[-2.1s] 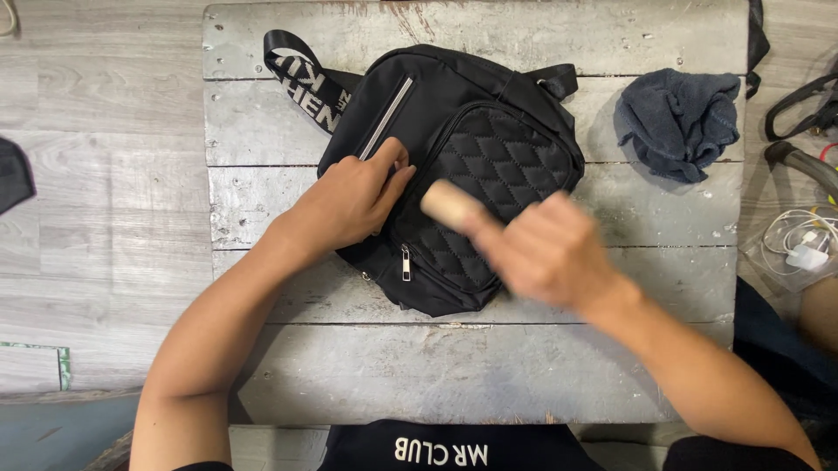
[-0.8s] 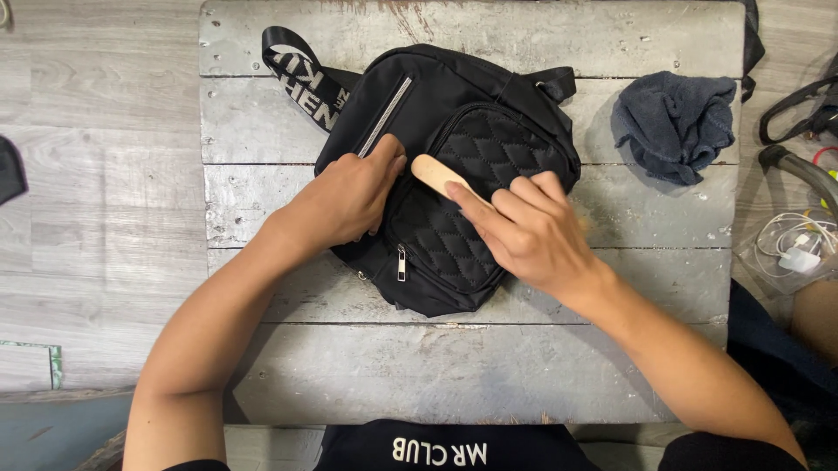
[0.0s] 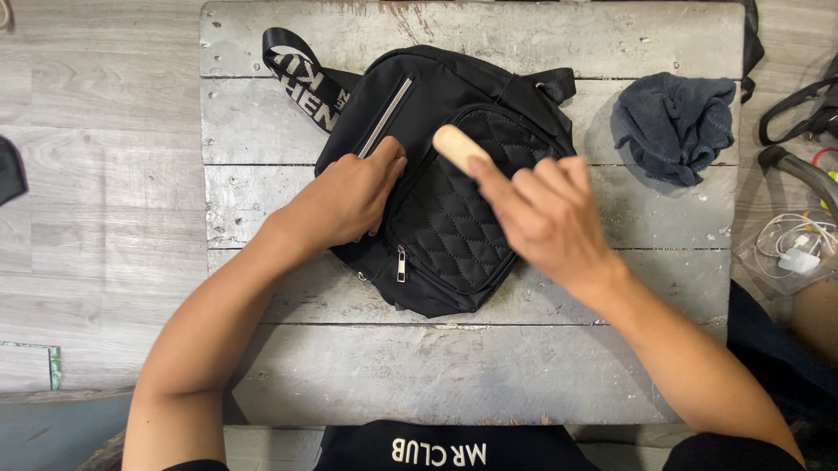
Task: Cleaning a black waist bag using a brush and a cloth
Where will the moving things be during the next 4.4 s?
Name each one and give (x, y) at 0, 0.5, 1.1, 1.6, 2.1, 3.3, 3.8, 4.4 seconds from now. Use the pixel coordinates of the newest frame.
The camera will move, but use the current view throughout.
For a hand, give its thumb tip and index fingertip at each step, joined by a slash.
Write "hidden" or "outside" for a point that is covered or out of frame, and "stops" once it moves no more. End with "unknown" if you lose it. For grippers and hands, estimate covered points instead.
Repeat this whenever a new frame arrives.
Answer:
wooden-handled brush: (474, 160) (431, 227) (453, 232) (456, 259) (464, 242) (492, 198) (527, 166) (465, 263)
right hand: (488, 190)/(469, 164) (456, 247)/(425, 223) (479, 257)/(451, 235) (484, 282)/(452, 267) (498, 262)/(460, 252) (524, 215)/(488, 198) (545, 205)/(517, 175) (492, 279)/(461, 268)

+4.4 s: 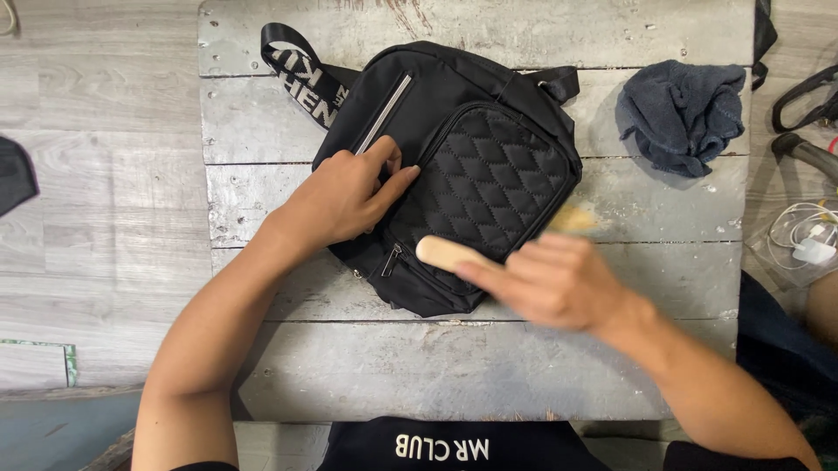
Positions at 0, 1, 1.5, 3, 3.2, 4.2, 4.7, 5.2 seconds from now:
black quilted waist bag: (446, 174) (434, 160) (433, 158) (447, 163) (447, 163) (443, 174) stops
wooden-handled brush: (465, 262) (534, 159) (476, 236) (480, 204) (457, 242) (413, 126) (409, 122) (397, 110)
dark blue-gray cloth: (681, 114) (681, 114) (681, 114) (681, 114) (681, 114) (498, 174) (463, 161) (489, 170)
left hand: (411, 173)/(396, 175) (404, 162)/(381, 157) (403, 159)/(381, 156) (467, 266)/(474, 203) (458, 224)/(462, 206) (418, 149)/(395, 133) (414, 147)/(396, 132) (404, 133)/(387, 127)
right hand: (492, 277)/(461, 267) (556, 192)/(527, 165) (511, 254)/(476, 241) (493, 221)/(474, 203) (487, 260)/(476, 231) (501, 180)/(487, 179) (477, 151)/(456, 163) (453, 187)/(454, 205)

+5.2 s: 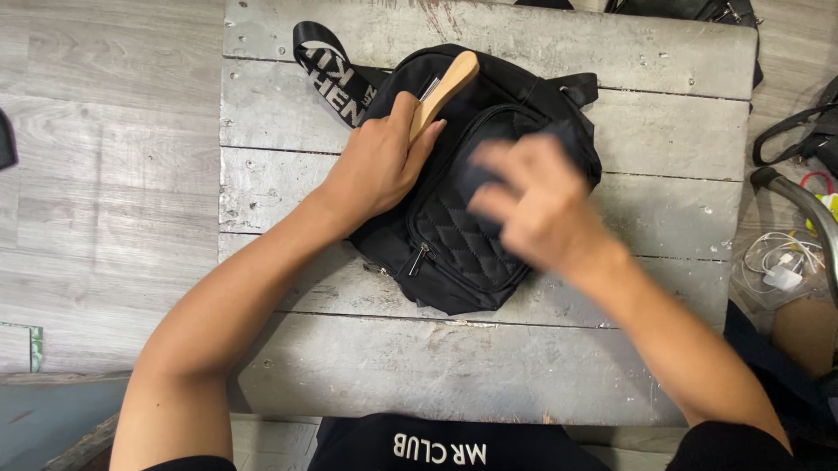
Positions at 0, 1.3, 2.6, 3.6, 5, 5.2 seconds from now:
black quilted waist bag: (467, 178) (481, 181) (482, 201) (481, 179) (519, 130) (520, 128)
wooden-handled brush: (431, 106) (463, 130) (514, 246) (503, 350) (512, 228) (509, 233)
dark blue-gray cloth: (524, 170) (702, 152) (700, 137) stops
left hand: (436, 129)/(417, 122) (456, 162)/(447, 137) (393, 119)/(356, 131) (414, 96)/(396, 54) (444, 137)/(460, 93) (447, 144)/(458, 95)
right hand: (485, 184)/(482, 202) (696, 149)/(711, 139) (547, 275)/(535, 249) (521, 322)/(516, 326) (528, 248)/(525, 224) (521, 253)/(522, 229)

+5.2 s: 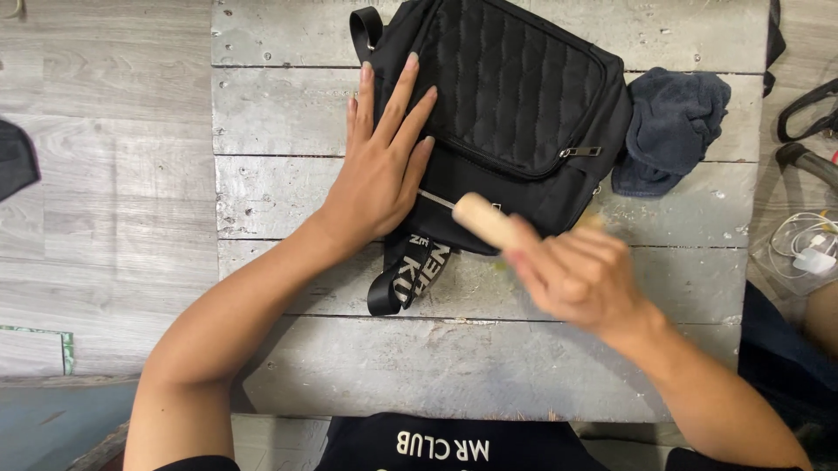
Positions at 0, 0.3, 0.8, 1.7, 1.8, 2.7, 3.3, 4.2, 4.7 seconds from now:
black quilted waist bag: (501, 120) (507, 123) (505, 131) (459, 123) (457, 123) (453, 122) (448, 127) (443, 136) (441, 136)
wooden-handled brush: (499, 229) (495, 235) (528, 206) (493, 231) (497, 225) (523, 188) (520, 195) (506, 196) (454, 237)
left hand: (428, 142)/(435, 90) (433, 162)/(439, 102) (445, 167)/(441, 142) (449, 167)/(420, 170) (449, 168)/(420, 172) (456, 166)/(420, 175) (454, 168)/(419, 178) (418, 133)/(397, 157) (415, 131)/(397, 155)
right hand: (512, 250)/(511, 225) (508, 254)/(504, 227) (536, 221)/(538, 200) (505, 259)/(512, 247) (520, 254)/(526, 246) (532, 208)/(536, 178) (535, 213)/(528, 180) (515, 217)/(526, 197) (475, 260)/(464, 239)

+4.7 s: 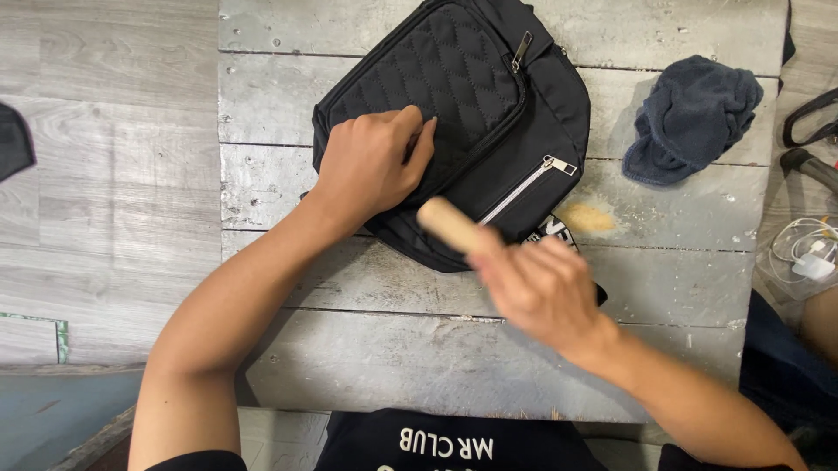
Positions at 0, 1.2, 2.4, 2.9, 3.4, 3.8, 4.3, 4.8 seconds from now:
wooden-handled brush: (465, 234) (476, 235) (502, 215) (547, 191) (488, 267) (488, 264) (538, 210) (528, 204)
right hand: (485, 259)/(475, 237) (497, 262)/(496, 254) (518, 233)/(523, 219) (555, 215)/(562, 185) (504, 290)/(493, 259) (503, 284)/(496, 251) (547, 230)/(547, 205) (536, 231)/(541, 204)

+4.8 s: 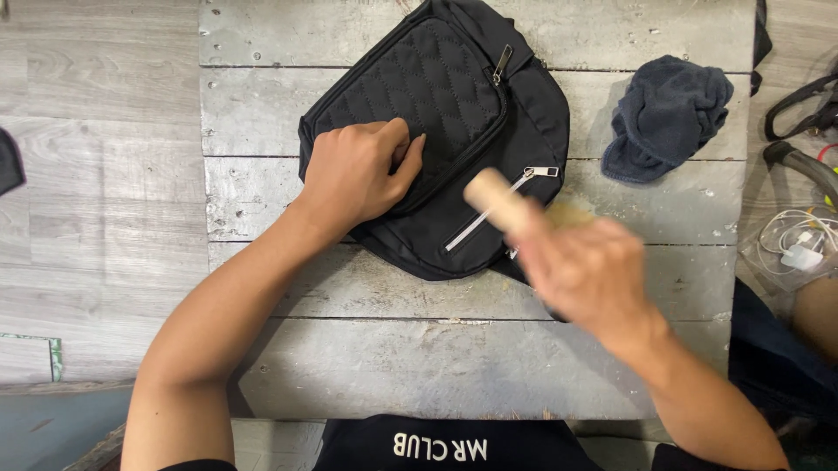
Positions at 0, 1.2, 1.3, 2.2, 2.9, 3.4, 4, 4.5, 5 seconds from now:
wooden-handled brush: (507, 207) (504, 198) (525, 184) (511, 208) (532, 192) (488, 242) (556, 147) (497, 219) (508, 195)
right hand: (516, 233)/(520, 206) (517, 225)/(526, 211) (530, 215)/(534, 191) (523, 228)/(531, 215) (538, 213)/(543, 188) (505, 263)/(501, 235) (560, 179)/(570, 157) (510, 242)/(503, 216) (519, 218)/(529, 209)

